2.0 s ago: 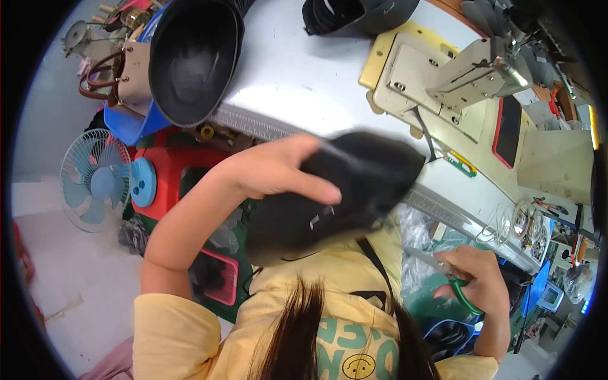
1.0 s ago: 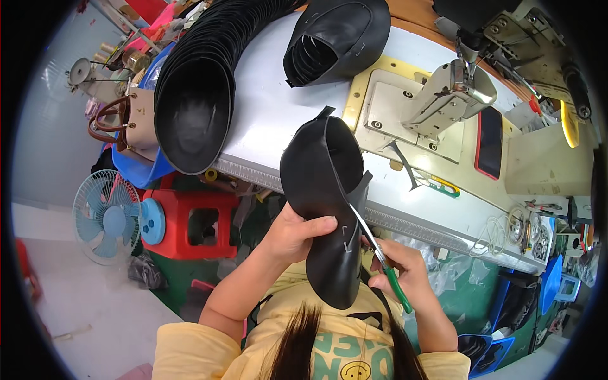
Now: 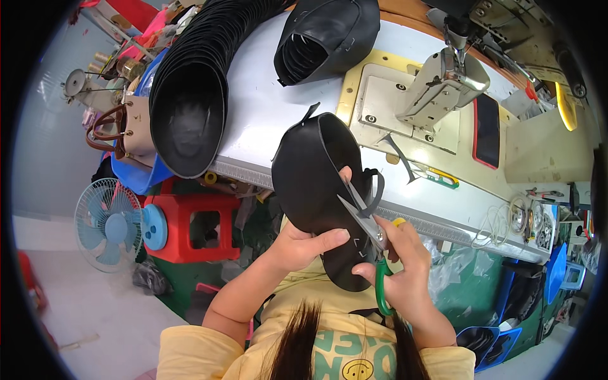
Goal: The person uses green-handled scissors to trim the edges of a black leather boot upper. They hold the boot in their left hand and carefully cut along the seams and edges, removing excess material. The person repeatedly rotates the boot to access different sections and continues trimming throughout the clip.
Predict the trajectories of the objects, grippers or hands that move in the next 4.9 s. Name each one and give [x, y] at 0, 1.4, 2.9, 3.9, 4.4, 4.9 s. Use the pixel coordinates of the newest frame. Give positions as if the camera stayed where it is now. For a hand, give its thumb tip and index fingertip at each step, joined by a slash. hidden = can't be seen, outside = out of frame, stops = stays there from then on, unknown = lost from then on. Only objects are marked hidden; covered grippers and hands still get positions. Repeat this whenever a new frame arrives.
green-handled scissors: [378, 242] [401, 231] [391, 232] [393, 233] [374, 234] [390, 259]
black leather boot upper: [323, 198] [193, 116] [216, 102] [214, 75] stops
black leather boot upper: [331, 36] [331, 36] [331, 36] [331, 36] [323, 121] [336, 178]
long nested stack of black uppers: [211, 43] [220, 26] [221, 16] [236, 6] stops
left hand: [343, 240]/[334, 172] [235, 73]/[212, 70] [248, 54]/[240, 57] [294, 47]/[275, 29] [300, 150]/[306, 139] [341, 229]/[349, 205]
right hand: [352, 269]/[378, 221] [381, 249]/[398, 219] [375, 244]/[387, 216] [372, 249]/[387, 219] [357, 258]/[373, 215] [369, 287]/[386, 241]

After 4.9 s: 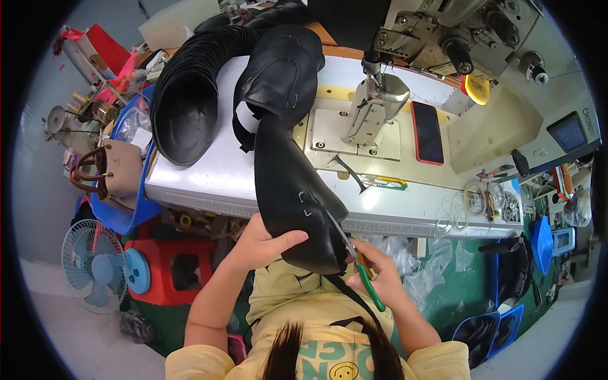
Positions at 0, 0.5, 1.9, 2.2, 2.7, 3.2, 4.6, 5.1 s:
green-handled scissors: [354, 256] [357, 267] [375, 282] [376, 287] [362, 267] [359, 263] [361, 277] [362, 274]
black leather boot upper: [296, 198] [299, 205] [323, 225] [318, 226] [293, 206] [293, 203] [340, 261] [334, 258]
left hand: [305, 234]/[308, 213] [314, 223]/[317, 207] [336, 249]/[336, 228] [337, 262]/[337, 236] [316, 250]/[317, 228] [307, 243]/[302, 221] [331, 253]/[324, 250] [330, 243]/[319, 241]
right hand: [341, 284]/[348, 242] [349, 298]/[346, 256] [358, 305]/[362, 271] [357, 314]/[363, 277] [353, 299]/[354, 264] [347, 290]/[352, 255] [351, 306]/[346, 257] [348, 302]/[345, 255]

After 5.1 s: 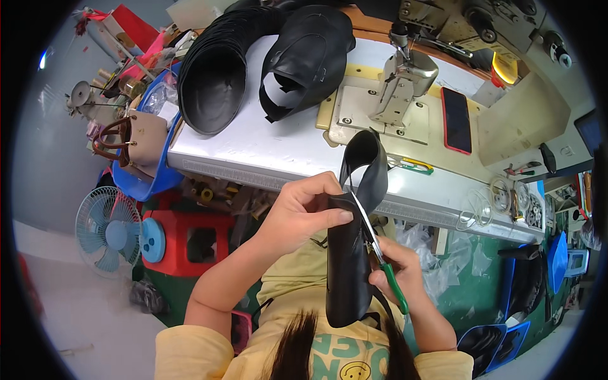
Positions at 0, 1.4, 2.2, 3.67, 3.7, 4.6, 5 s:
green-handled scissors: [379, 254] [373, 211] [379, 225] [375, 230] [375, 230] [382, 230] [386, 234]
black leather boot upper: [351, 233] [311, 199] [289, 192] [298, 184] [297, 180] [304, 174] [307, 185]
left hand: [348, 215]/[336, 211] [268, 200]/[286, 192] [255, 205]/[260, 174] [258, 214]/[270, 190] [251, 208]/[268, 186] [275, 169]/[290, 158] [283, 182]/[296, 166]
right hand: [360, 282]/[363, 233] [368, 237]/[361, 215] [371, 248]/[361, 223] [365, 257]/[361, 231] [365, 259]/[360, 231] [371, 258]/[368, 231] [380, 258]/[370, 239]

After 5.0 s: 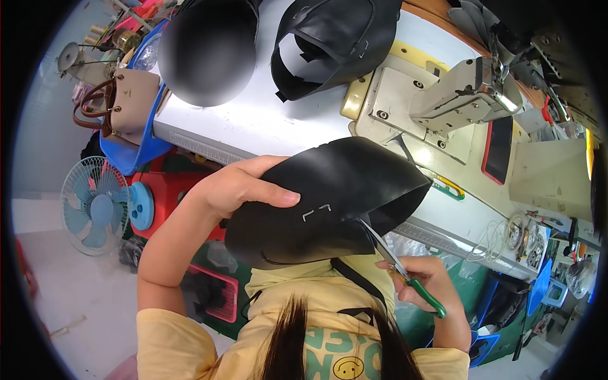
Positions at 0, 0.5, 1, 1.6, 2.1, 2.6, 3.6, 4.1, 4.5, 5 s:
green-handled scissors: [402, 271] [397, 271] [400, 280] [399, 284] [402, 290] [394, 292] [398, 277] [380, 298] [419, 264] [375, 240]
black leather boot upper: [323, 204] [318, 215] [305, 240] [303, 244] [305, 252] [304, 250] [335, 241] [302, 258] [291, 178] [308, 180]
left hand: [293, 201]/[311, 172] [300, 207]/[321, 182] [318, 226]/[336, 206] [333, 233]/[350, 216] [328, 241]/[343, 231] [329, 243]/[350, 225] [317, 252]/[351, 224] [336, 266]/[332, 255] [282, 194]/[298, 143] [309, 214]/[315, 183]
right hand: [391, 302]/[383, 268] [387, 306]/[388, 264] [397, 314]/[396, 275] [393, 314]/[392, 276] [402, 323]/[397, 285] [393, 321]/[389, 286] [392, 307]/[393, 277] [386, 326]/[384, 293] [393, 299]/[407, 244] [352, 268]/[371, 216]

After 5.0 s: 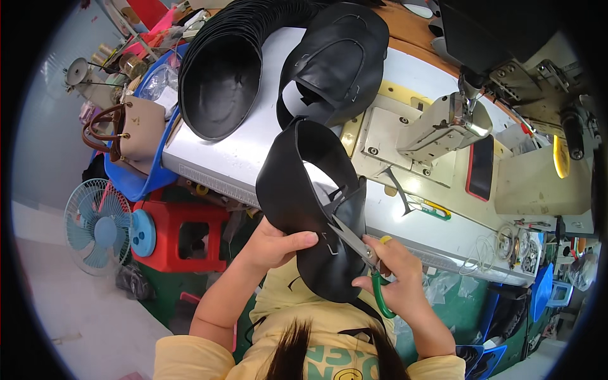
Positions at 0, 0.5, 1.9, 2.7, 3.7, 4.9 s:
green-handled scissors: [371, 259] [368, 264] [416, 245] [397, 240] [398, 268] [390, 278]
black leather boot upper: [313, 209] [316, 211] [308, 251] [224, 99] stops
black leather boot upper: [334, 65] [334, 65] [334, 65] [340, 71] [315, 187] [319, 200]
left hand: [314, 238]/[318, 211] [322, 244]/[328, 226] [271, 232]/[296, 215] [301, 71]/[289, 59] [329, 226]/[337, 199] [344, 248]/[351, 231]
right hand: [352, 285]/[367, 238] [347, 288]/[366, 242] [388, 251]/[412, 216] [380, 255]/[398, 224] [376, 302]/[396, 250] [377, 308]/[376, 271]

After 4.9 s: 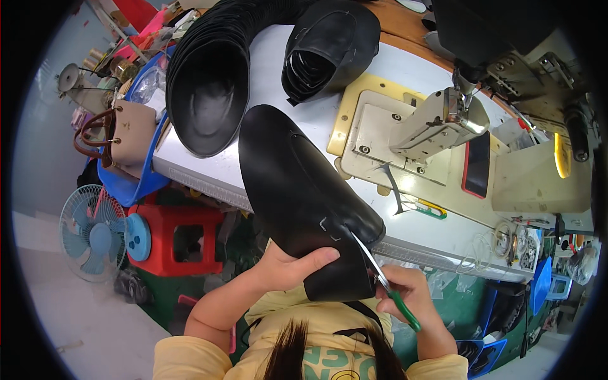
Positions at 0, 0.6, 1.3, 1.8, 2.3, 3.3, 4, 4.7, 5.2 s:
green-handled scissors: [384, 280] [383, 283] [357, 288] [389, 261] [381, 272] [384, 267] [385, 271] [391, 272] [393, 274]
black leather boot upper: [309, 201] [307, 205] [287, 265] [345, 234] [358, 239] [338, 251] [332, 251] [327, 251] [336, 226]
left hand: [334, 252]/[341, 235] [334, 262]/[340, 249] [295, 273]/[323, 261] [320, 241]/[330, 229] [347, 237]/[343, 231] [351, 223]/[343, 220] unknown
right hand: [370, 311]/[369, 274] [368, 316]/[367, 277] [366, 306]/[362, 275] [373, 296]/[390, 235] [364, 303]/[364, 243] [370, 300]/[366, 247] [384, 300]/[366, 254] [383, 304]/[374, 260] [381, 307]/[378, 267]

